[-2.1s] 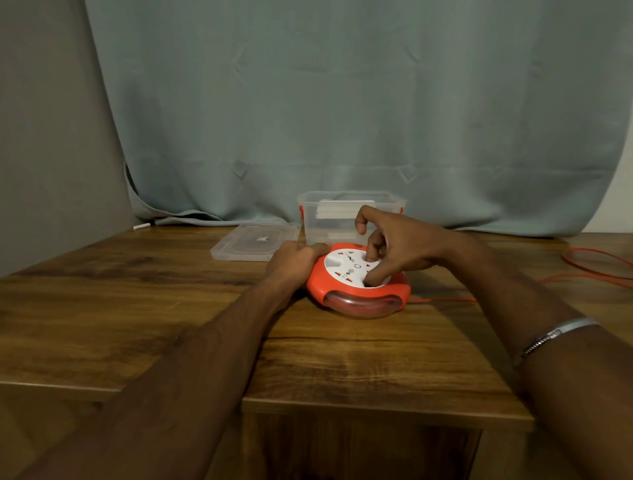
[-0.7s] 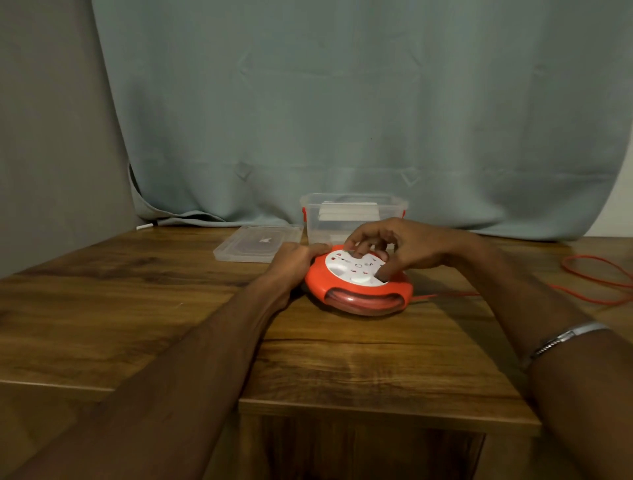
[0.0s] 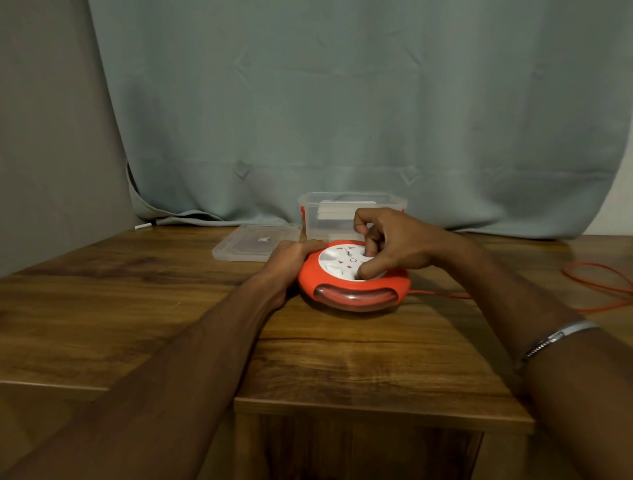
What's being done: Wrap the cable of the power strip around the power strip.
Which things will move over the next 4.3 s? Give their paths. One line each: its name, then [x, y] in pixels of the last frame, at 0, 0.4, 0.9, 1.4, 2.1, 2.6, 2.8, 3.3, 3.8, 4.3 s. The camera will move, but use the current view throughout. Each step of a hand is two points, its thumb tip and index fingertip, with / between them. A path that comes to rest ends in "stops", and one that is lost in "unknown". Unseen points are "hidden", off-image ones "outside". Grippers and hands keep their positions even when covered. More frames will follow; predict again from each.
left hand: [327, 244]/[328, 251] [327, 245]/[328, 250] [329, 246]/[331, 254] [336, 243]/[335, 256] [325, 225]/[329, 242] [316, 227]/[329, 241] [315, 227]/[328, 241] [315, 235]/[329, 251] stops
right hand: [357, 277]/[364, 240] [339, 265]/[365, 255] [354, 261]/[351, 251] [383, 284]/[353, 244] [361, 277]/[365, 229] [340, 269]/[375, 262] [331, 263]/[367, 268] [375, 275]/[350, 231] [347, 275]/[359, 250] [350, 254]/[365, 257]

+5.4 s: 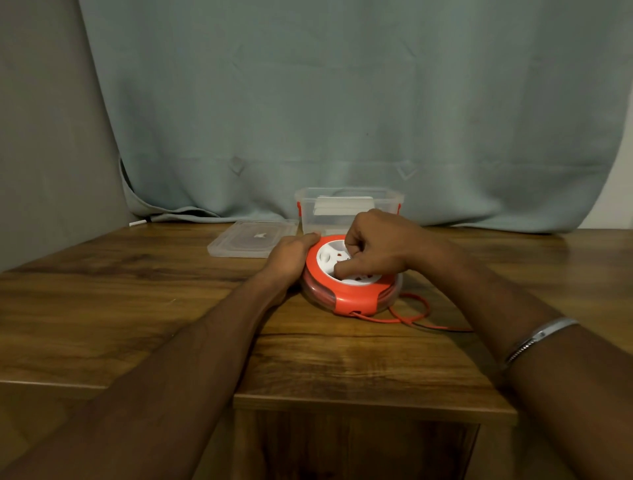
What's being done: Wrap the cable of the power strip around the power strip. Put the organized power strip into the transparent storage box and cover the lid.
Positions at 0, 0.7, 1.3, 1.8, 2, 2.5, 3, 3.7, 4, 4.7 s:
round orange and white power strip reel: [351, 274] [351, 274] [347, 268] [349, 272] [349, 271] [347, 275] [343, 275] [344, 271] [332, 260] [336, 261]
left hand: [317, 233]/[330, 249] [315, 234]/[329, 247] [315, 231]/[322, 244] [316, 234]/[324, 245] [315, 234]/[324, 246] [317, 235]/[326, 248] [316, 239]/[320, 243] [309, 240]/[317, 239] [294, 233]/[303, 236] [292, 235]/[306, 234]
right hand: [337, 268]/[370, 264] [373, 273]/[337, 236] [345, 276]/[351, 232] [333, 267]/[368, 263] [358, 262]/[343, 247] [373, 273]/[332, 205] [354, 282]/[348, 230] [328, 263]/[358, 257] [313, 278]/[336, 266] [388, 288]/[408, 295]

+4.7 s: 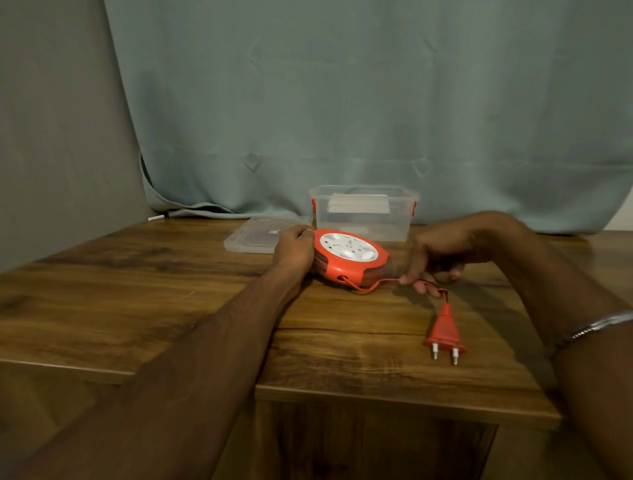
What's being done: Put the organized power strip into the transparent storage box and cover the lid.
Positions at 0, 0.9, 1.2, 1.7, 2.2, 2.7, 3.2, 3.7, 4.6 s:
round orange and white power strip reel: [351, 258] [365, 279] [360, 279] [363, 275] [366, 273] [365, 273] [362, 278] [361, 280] [384, 319]
left hand: [308, 231]/[321, 231] [333, 244]/[348, 243] [331, 243]/[347, 242] [328, 244]/[341, 242] [327, 241]/[346, 242] [327, 243]/[344, 241] [335, 243]/[346, 241] [335, 243]/[348, 242] [367, 269]/[371, 269]
right hand: [403, 286]/[424, 294] [388, 279]/[353, 239] [377, 281]/[359, 226] [361, 276]/[370, 256] [344, 262]/[377, 262] [385, 268]/[364, 249] [377, 281]/[354, 230] [358, 282]/[369, 264] [397, 215]/[410, 199]

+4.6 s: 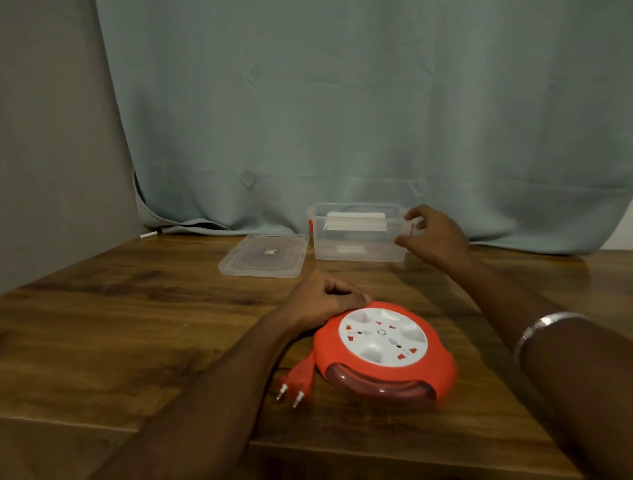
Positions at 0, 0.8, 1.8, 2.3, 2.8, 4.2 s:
round orange and white power strip reel: [384, 350] [384, 354] [379, 323] [370, 225] [366, 262] [376, 268]
transparent storage box with orange latches: [361, 233] [369, 261] [375, 272] stops
transparent plastic lid: [265, 255] [265, 255] [265, 255] [265, 255] [265, 255] [305, 151]
left hand: [366, 299]/[370, 298] [283, 268]/[281, 244] [300, 238]/[299, 231] [296, 238]/[295, 228] [295, 238]/[297, 228] [247, 136]/[264, 136]
right hand: [395, 239]/[409, 222] [420, 253]/[422, 261] [417, 296]/[416, 287] [398, 216]/[405, 205] [405, 236]/[412, 230] [463, 234]/[457, 236]

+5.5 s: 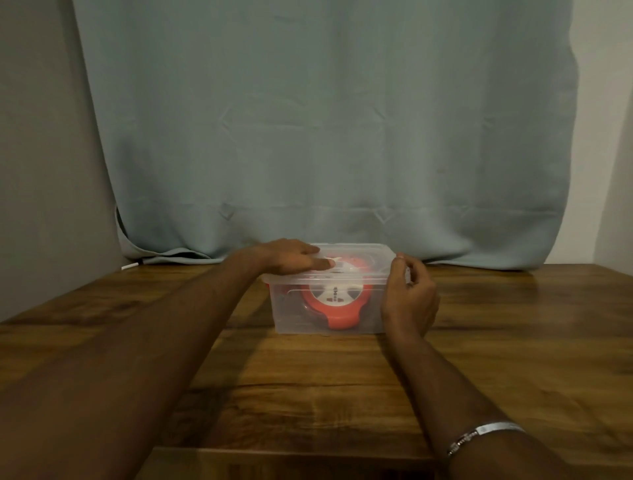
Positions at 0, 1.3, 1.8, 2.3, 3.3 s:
transparent storage box with orange latches: [333, 295] [333, 295] [333, 295] [333, 295] [332, 270]
transparent plastic lid: [334, 261] [340, 264] [333, 263] [330, 263] [328, 244]
left hand: [332, 260]/[318, 248] [365, 262]/[347, 246] [277, 257]/[268, 248] [284, 263]/[278, 265] [290, 272]/[295, 247]
right hand: [404, 260]/[401, 256] [396, 263]/[403, 253] [395, 266]/[382, 261] [393, 266]/[380, 266] [362, 271]/[367, 247]

